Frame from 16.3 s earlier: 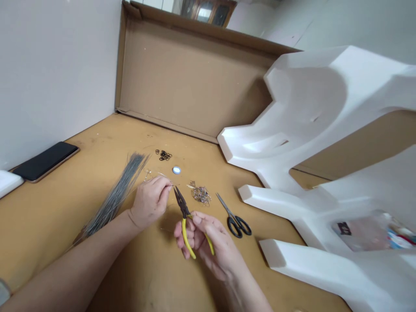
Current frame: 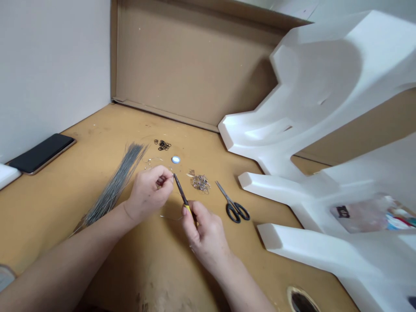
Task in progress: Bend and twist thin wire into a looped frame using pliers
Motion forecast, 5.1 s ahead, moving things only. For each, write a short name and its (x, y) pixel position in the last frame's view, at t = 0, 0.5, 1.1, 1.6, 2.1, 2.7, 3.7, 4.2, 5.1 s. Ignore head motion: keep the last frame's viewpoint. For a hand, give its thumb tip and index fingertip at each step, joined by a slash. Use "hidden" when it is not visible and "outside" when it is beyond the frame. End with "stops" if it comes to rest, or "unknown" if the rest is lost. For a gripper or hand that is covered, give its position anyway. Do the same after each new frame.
yellow-handled needle-nose pliers: (187, 205) (190, 205) (195, 199) (206, 200) (201, 209) (194, 231) stops
thin looped wire frame: (167, 179) (165, 189) (166, 191) (165, 190) (164, 189) (183, 197) (172, 198) (167, 202) (164, 203)
left hand: (170, 178)/(172, 182) (172, 179)/(171, 181) (176, 177)/(172, 177) (175, 176)/(170, 172) (174, 175)/(170, 170) (185, 199)/(184, 195) (170, 177)/(170, 170) (169, 180)/(166, 180) (164, 181)/(164, 175)
right hand: (185, 209)/(188, 221) (190, 209)/(193, 221) (193, 202)/(196, 214) (203, 202)/(207, 208) (197, 212)/(202, 213) (183, 192)/(185, 192) stops

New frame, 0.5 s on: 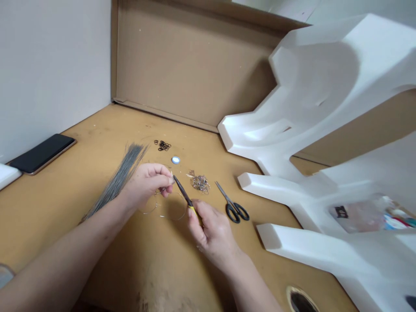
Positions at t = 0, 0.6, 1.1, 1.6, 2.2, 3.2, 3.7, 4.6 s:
yellow-handled needle-nose pliers: (190, 205) (195, 199) (206, 201) (201, 209) (194, 231) stops
thin looped wire frame: (165, 189) (166, 191) (165, 190) (164, 189) (183, 197) (172, 198) (167, 202) (164, 203)
left hand: (172, 180)/(171, 181) (176, 177)/(172, 177) (175, 176)/(170, 172) (174, 175)/(170, 171) (185, 199)/(184, 195) (170, 177)/(170, 170) (169, 180)/(166, 180) (164, 181)/(164, 175)
right hand: (190, 209)/(193, 221) (193, 202)/(196, 214) (203, 202)/(206, 208) (197, 212)/(202, 213) (183, 192)/(185, 192) stops

